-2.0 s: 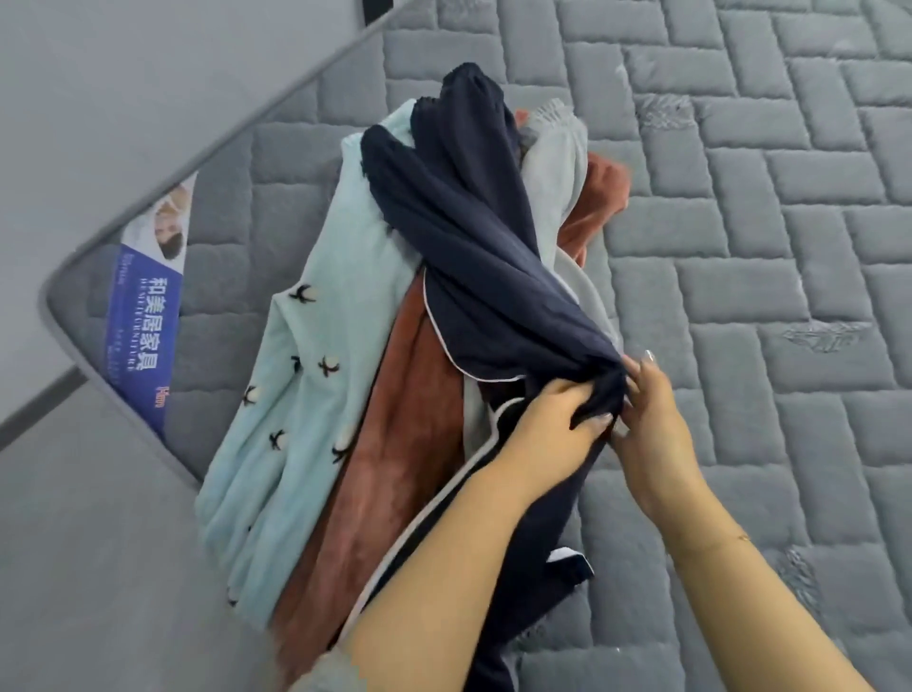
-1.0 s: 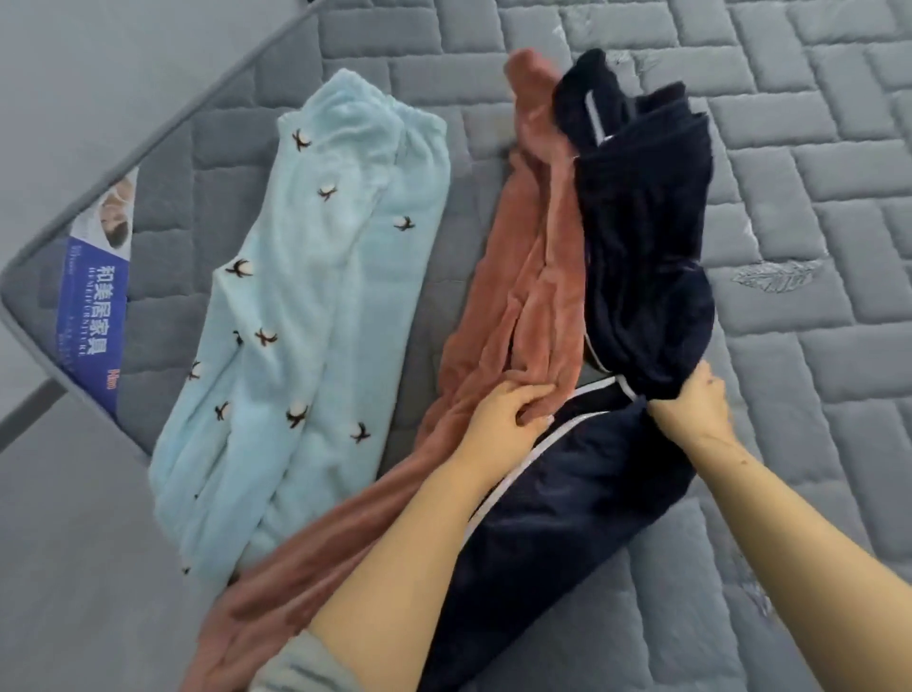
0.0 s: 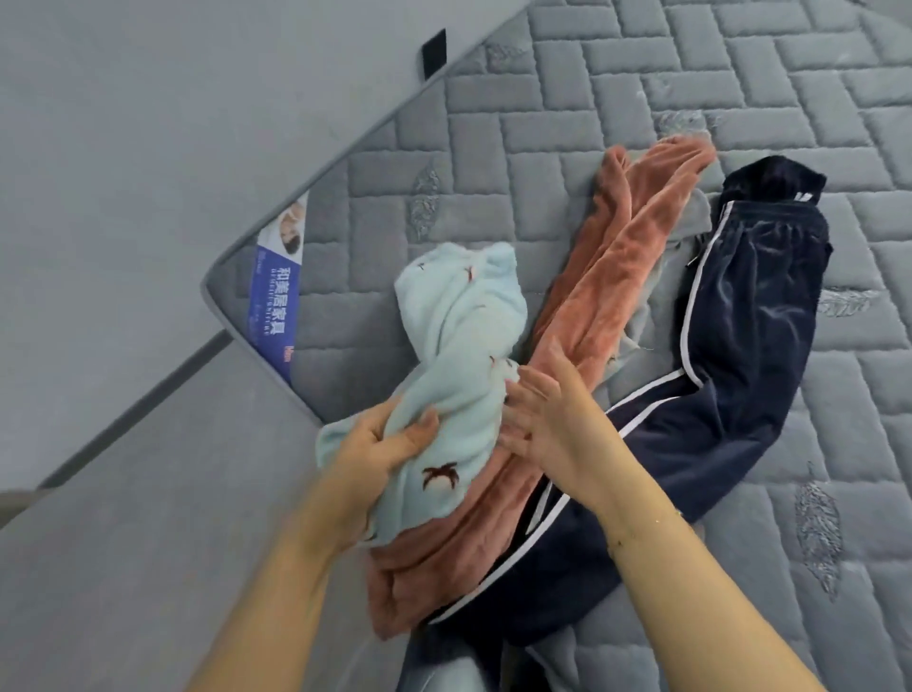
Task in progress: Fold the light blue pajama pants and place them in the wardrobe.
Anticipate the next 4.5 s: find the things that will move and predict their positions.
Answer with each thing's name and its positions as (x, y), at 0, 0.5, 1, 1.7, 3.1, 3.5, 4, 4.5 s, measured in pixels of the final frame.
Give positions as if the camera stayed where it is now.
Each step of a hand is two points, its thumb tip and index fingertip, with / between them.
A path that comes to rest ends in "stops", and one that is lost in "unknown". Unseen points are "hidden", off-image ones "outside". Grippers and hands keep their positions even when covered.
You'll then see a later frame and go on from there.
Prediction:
light blue patterned pajama pants: (445, 392) (442, 501) (567, 656) outside outside outside outside outside
left hand: (441, 406)/(462, 396) outside unknown
right hand: (543, 343)/(498, 363) outside unknown

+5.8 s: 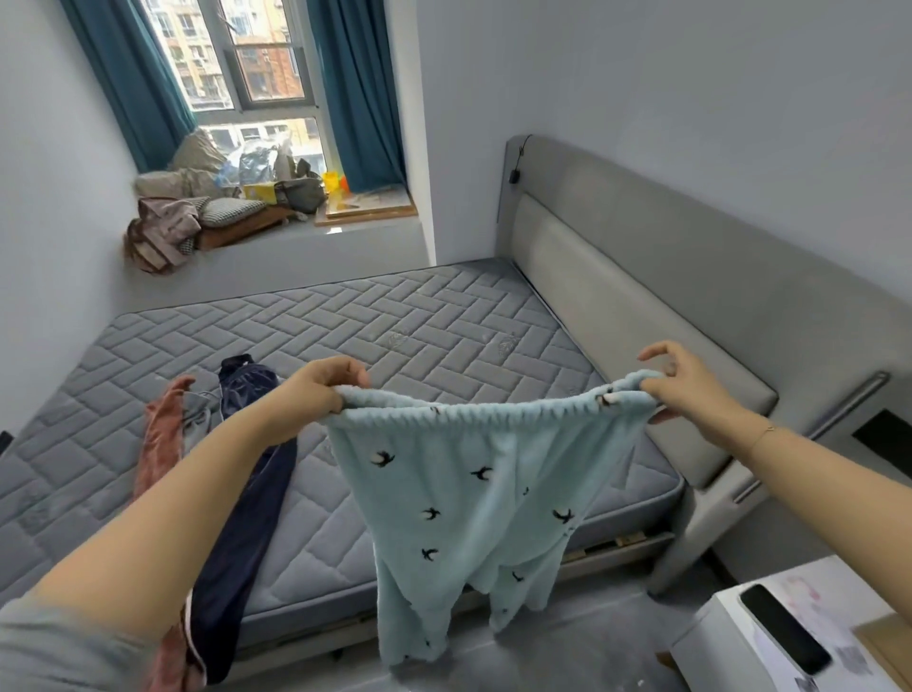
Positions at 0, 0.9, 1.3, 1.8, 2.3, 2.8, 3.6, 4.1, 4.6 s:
light blue patterned pajama pants: (477, 507) (468, 541) (474, 527) (473, 501) (433, 519) (370, 496) (242, 538) (284, 436) (448, 195)
left hand: (326, 412)/(361, 396) (374, 455)/(367, 455) (349, 434)/(348, 429) (334, 407)/(326, 408) (415, 408)/(413, 400) (352, 403)/(352, 361) (203, 403)/(229, 360) (242, 280)/(265, 257) (411, 76)/(414, 78)
right hand: (645, 387)/(635, 368) (594, 447)/(612, 457) (618, 383)/(622, 400) (587, 410)/(635, 410) (455, 411)/(450, 416) (438, 354)/(422, 366) (328, 428)/(336, 414) (352, 320)/(352, 326) (473, 80)/(468, 78)

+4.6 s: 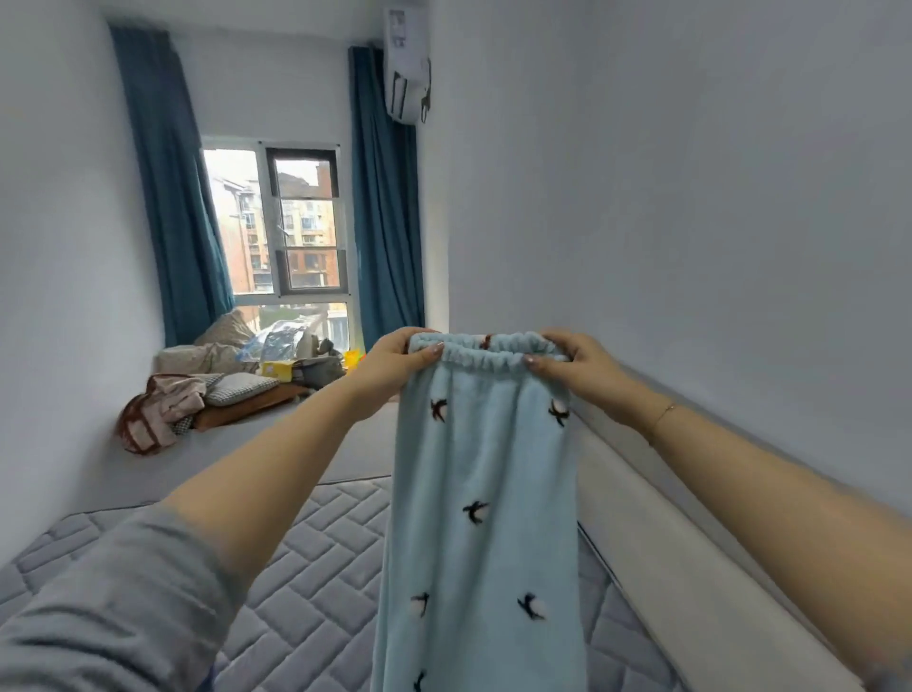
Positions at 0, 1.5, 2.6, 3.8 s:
light blue patterned pajama pants: (484, 514) outside outside outside
left hand: (441, 349)/(443, 345) outside outside outside
right hand: (526, 359)/(518, 353) outside outside outside

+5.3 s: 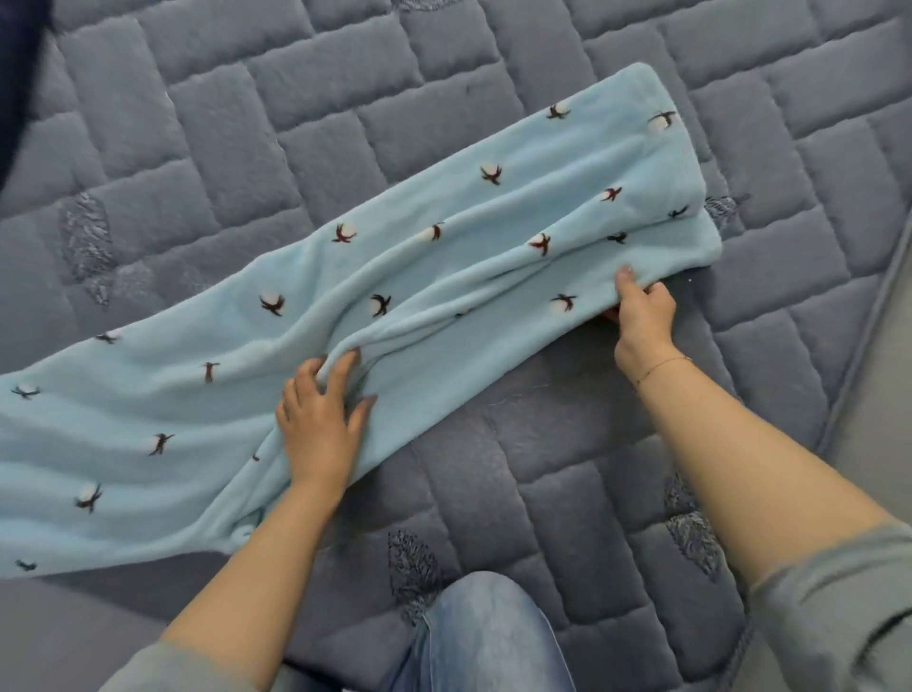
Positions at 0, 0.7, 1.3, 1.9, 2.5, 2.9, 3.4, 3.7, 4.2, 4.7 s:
light blue patterned pajama pants: (356, 335) (372, 349) (368, 356) (411, 324) (390, 328) (361, 348) (288, 362) (299, 345) (341, 332) (286, 360)
left hand: (366, 399)/(347, 353) (380, 455)/(393, 436) (402, 368)/(408, 357) (398, 221)/(386, 197) (483, 328)/(482, 269) (273, 519)/(224, 485) (213, 511)/(223, 514) (247, 413)/(220, 382) (312, 381)/(258, 367) (258, 385)/(258, 359)
right hand: (617, 269)/(617, 272) (667, 174)/(681, 176) (680, 249)/(686, 250) (680, 255)/(686, 252) (638, 331)/(648, 323) (349, 511)/(349, 500) (268, 476)/(272, 496) (296, 403)/(285, 401) (662, 232)/(631, 244) (460, 242)/(457, 248)

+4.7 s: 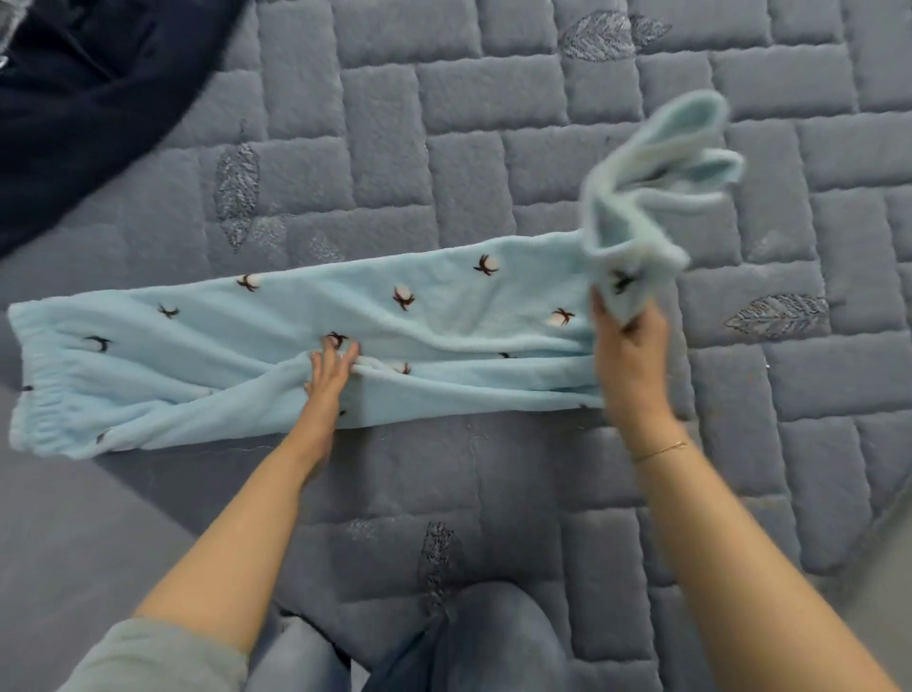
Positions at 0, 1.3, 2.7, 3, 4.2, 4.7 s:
light blue patterned pajama pants: (399, 342) (207, 363) (216, 363) (100, 380) (66, 381) outside
left hand: (355, 356)/(360, 332) (49, 409)/(20, 382) (252, 387)/(253, 345) (60, 376)/(119, 363) outside/(26, 411) outside
right hand: (595, 284)/(591, 288) (239, 380)/(252, 327) (426, 322)/(380, 323) (226, 303)/(190, 309) (137, 365)/(177, 368) outside

